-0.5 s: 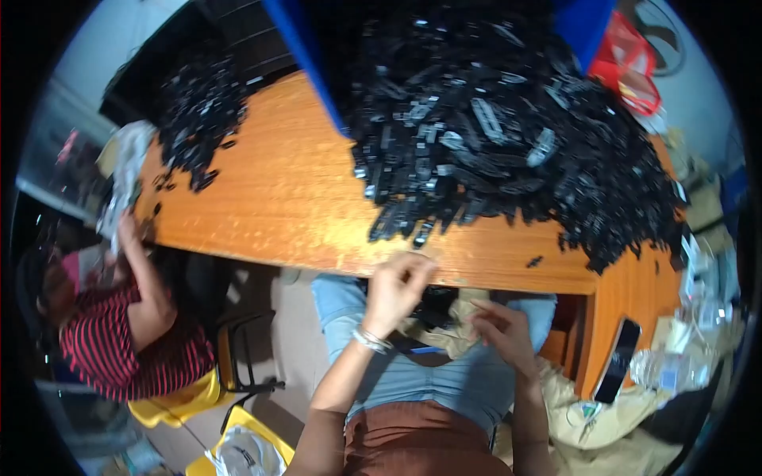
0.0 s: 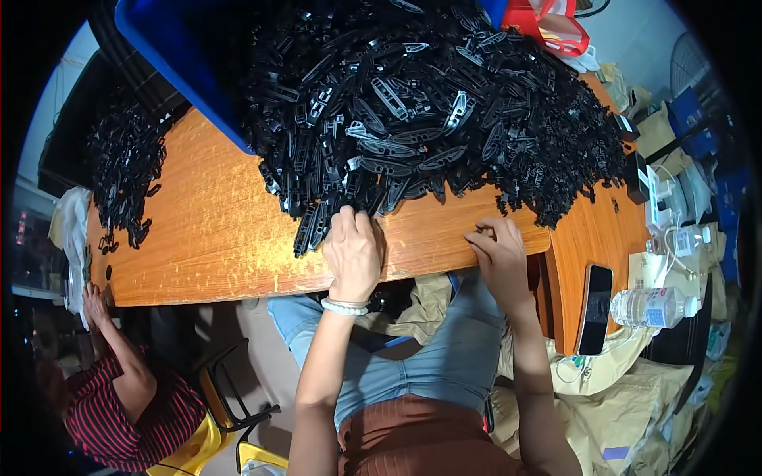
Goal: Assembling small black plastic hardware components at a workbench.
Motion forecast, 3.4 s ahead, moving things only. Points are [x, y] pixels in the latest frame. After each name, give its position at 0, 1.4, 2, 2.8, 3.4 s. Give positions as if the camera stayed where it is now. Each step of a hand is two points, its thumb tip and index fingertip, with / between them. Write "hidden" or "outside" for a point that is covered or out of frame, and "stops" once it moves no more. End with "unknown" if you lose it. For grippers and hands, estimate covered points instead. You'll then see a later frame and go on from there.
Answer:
long black plastic clip body: hidden [406, 282] [417, 297] hidden hidden
long black plastic clip body: [385, 167] [385, 167] [385, 167] [414, 236] [431, 271]
left hand: [375, 222]/[365, 220] [422, 288]/[412, 263] [420, 298]/[426, 286] [404, 252]/[393, 218] [423, 279]/[416, 226]
right hand: [482, 243]/[477, 232] [436, 278]/[432, 270] [439, 300]/[430, 288] [496, 212]/[496, 206] [452, 271]/[447, 259]

